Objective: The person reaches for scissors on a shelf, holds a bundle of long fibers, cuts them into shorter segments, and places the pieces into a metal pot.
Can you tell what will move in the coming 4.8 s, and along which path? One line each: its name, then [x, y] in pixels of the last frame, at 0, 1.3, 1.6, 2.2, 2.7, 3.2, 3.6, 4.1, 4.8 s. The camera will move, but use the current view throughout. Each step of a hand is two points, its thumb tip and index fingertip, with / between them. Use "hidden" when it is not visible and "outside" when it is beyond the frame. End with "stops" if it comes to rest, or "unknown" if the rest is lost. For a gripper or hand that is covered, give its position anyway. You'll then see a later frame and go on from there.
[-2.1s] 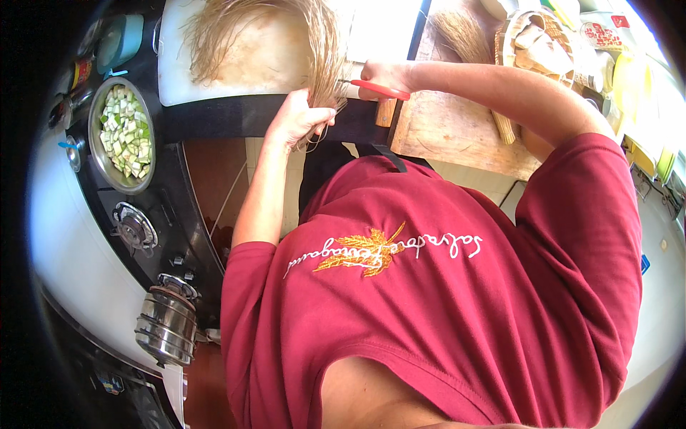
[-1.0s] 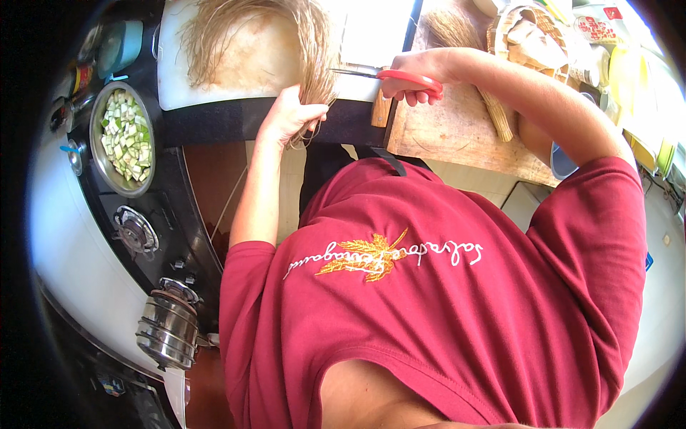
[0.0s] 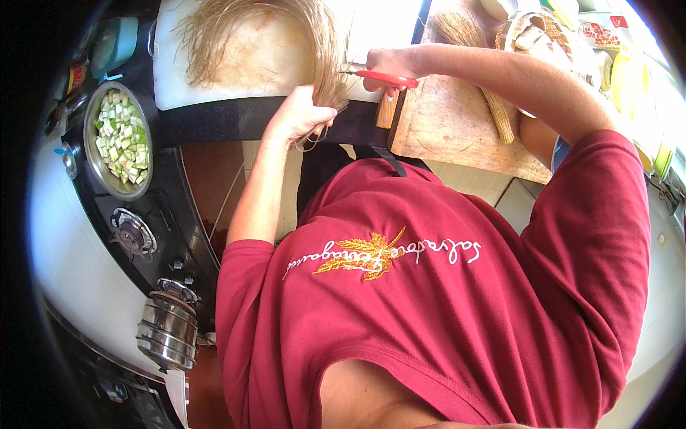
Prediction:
red-handled scissors: [373, 75] [357, 66] [363, 68] [366, 67] [384, 62] [424, 58] [374, 60] [359, 56] [355, 61]
bundle of long brown fibers: [313, 17] [306, 14] [305, 12] [305, 13] [306, 5] [284, 5] outside outside outside
left hand: [335, 110]/[335, 103] [331, 110]/[332, 103] [331, 109]/[332, 102] [343, 108]/[339, 99] [344, 105]/[339, 92] [334, 109]/[337, 98] [311, 114]/[315, 98] [329, 108]/[334, 96] [331, 108]/[335, 95]
right hand: [369, 88]/[386, 91] [357, 82]/[369, 85] [361, 80]/[375, 83] [371, 80]/[387, 81] [389, 78]/[394, 78] [428, 81]/[435, 86] [376, 82]/[384, 87] [355, 78]/[368, 82] [353, 83]/[360, 85]

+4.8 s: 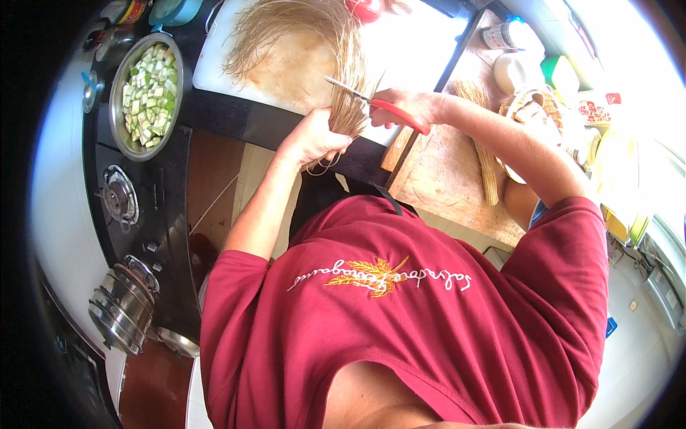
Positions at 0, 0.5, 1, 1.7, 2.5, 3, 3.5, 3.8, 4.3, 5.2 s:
red-handled scissors: [381, 104] [379, 107] [373, 99] [371, 93] [370, 98] [367, 98] [369, 98] [368, 96] [376, 96] [432, 193]
bundle of long brown fibers: [332, 24] [329, 26] [327, 25] [330, 31] [333, 33] [332, 36] [333, 36] [331, 35] [329, 30] [316, 27]
left hand: [350, 139]/[356, 128] [345, 129]/[346, 117] [346, 121]/[343, 110] [334, 129]/[336, 117] [329, 135]/[334, 119] [323, 133]/[327, 116] [325, 128]/[332, 112] [327, 133]/[333, 116] [327, 122]/[330, 108] [409, 152]/[419, 129]
right hand: [375, 122]/[378, 126] [374, 121]/[385, 127] [369, 117]/[376, 129] [369, 109]/[382, 117] [366, 113]/[380, 119] [363, 113]/[375, 119] [368, 109]/[382, 113] [364, 112]/[376, 118] [363, 108]/[384, 111] [424, 190]/[432, 192]

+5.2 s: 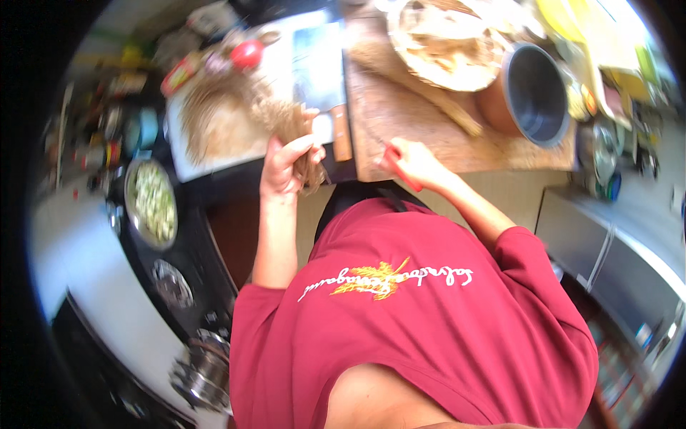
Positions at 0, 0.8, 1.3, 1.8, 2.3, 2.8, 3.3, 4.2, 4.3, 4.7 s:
red-handled scissors: [392, 158] [480, 196] [535, 184] [512, 177] [429, 162] [412, 138] [412, 136] [420, 144] [412, 137] [410, 135]
bunch of short brown fibers: [295, 134] [473, 73] [530, 95] stops
left hand: [308, 137]/[313, 114] [496, 83]/[496, 81] [553, 99]/[522, 48] [369, 97]/[369, 95] [233, 174]/[236, 172] [253, 153]/[250, 145] [250, 148]/[250, 147] [494, 86]/[499, 69] [414, 79]/[414, 70] [271, 183]/[270, 181]
right hand: [379, 160]/[395, 158] [452, 200]/[455, 200] [507, 185]/[505, 191] [487, 184]/[492, 180] [421, 169]/[436, 159] [418, 143]/[434, 132] [413, 145]/[430, 138] [414, 149]/[419, 143] [417, 148]/[420, 140] [423, 142]/[430, 132]

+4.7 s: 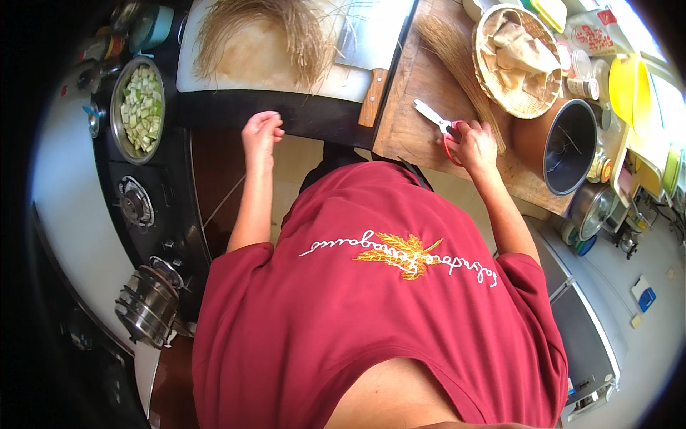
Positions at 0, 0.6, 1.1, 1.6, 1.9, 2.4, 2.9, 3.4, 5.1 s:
bundle of long brown fibers: [268, 11] [268, 11] [289, 18] [271, 13] [274, 1] [260, 1] outside [247, 0] [245, 2]
left hand: [277, 116]/[276, 114] [283, 72]/[268, 75] [322, 21]/[304, 24] [314, 26]/[310, 31] [312, 12]/[312, 15] [287, 12]/[296, 15] [279, 11]/[296, 12] [275, 15]/[290, 16] [272, 20]/[286, 23]
right hand: [447, 137]/[458, 131] [377, 94]/[383, 90] [353, 87]/[356, 82] [450, 79]/[449, 79] [579, 157]/[582, 154] [336, 94]/[340, 88] [330, 82]/[335, 77] [316, 44]/[321, 42] [345, 44]/[352, 40]

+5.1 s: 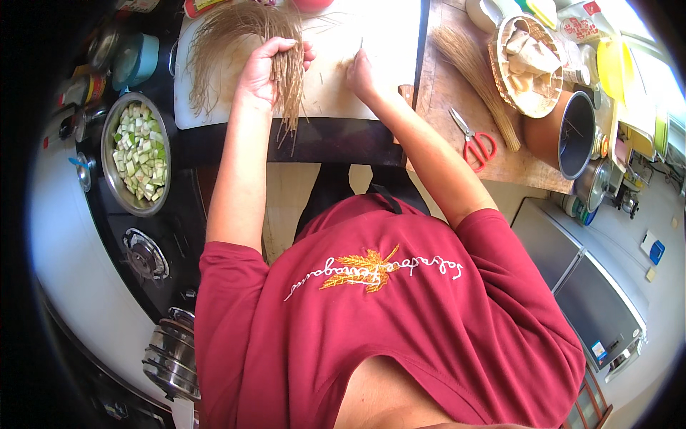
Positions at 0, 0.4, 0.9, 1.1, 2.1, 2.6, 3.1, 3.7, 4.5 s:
left hand: [288, 41]/[304, 43] [287, 43]/[305, 43] [286, 46]/[304, 46] [284, 47]/[303, 47] [287, 44]/[303, 46] [271, 49]/[287, 50] [283, 48]/[297, 50] [287, 45]/[300, 46] [290, 47]/[304, 48]
right hand: [353, 62]/[358, 56] [337, 76]/[348, 76] [322, 78]/[329, 75] [323, 77]/[327, 72] [586, 129]/[589, 130] [499, 89]/[492, 87] [578, 133]/[587, 130] [317, 101]/[321, 99] [332, 107]/[336, 105]

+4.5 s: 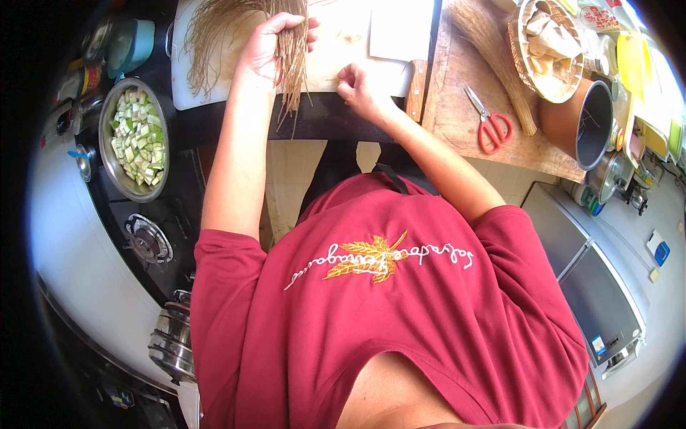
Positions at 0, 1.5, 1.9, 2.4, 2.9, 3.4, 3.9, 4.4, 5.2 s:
bundle of long brown fibers: [257, 6] [272, 3] [280, 5] [270, 0] outside outside [270, 1] [264, 4] outside
left hand: [294, 18]/[310, 19] [307, 25]/[319, 30] [312, 30]/[321, 33] [316, 34]/[329, 36] [327, 30]/[338, 30] [316, 35]/[333, 36] [311, 35]/[330, 33] [311, 48]/[319, 42] [304, 58]/[311, 42]
right hand: [341, 81]/[345, 79] [589, 115]/[593, 117] [592, 128]/[596, 137] [414, 35]/[429, 4] [381, 15]/[389, 9] [371, 29]/[375, 16] [333, 36]/[341, 37] [315, 86]/[321, 60] [360, 5]/[373, 3]

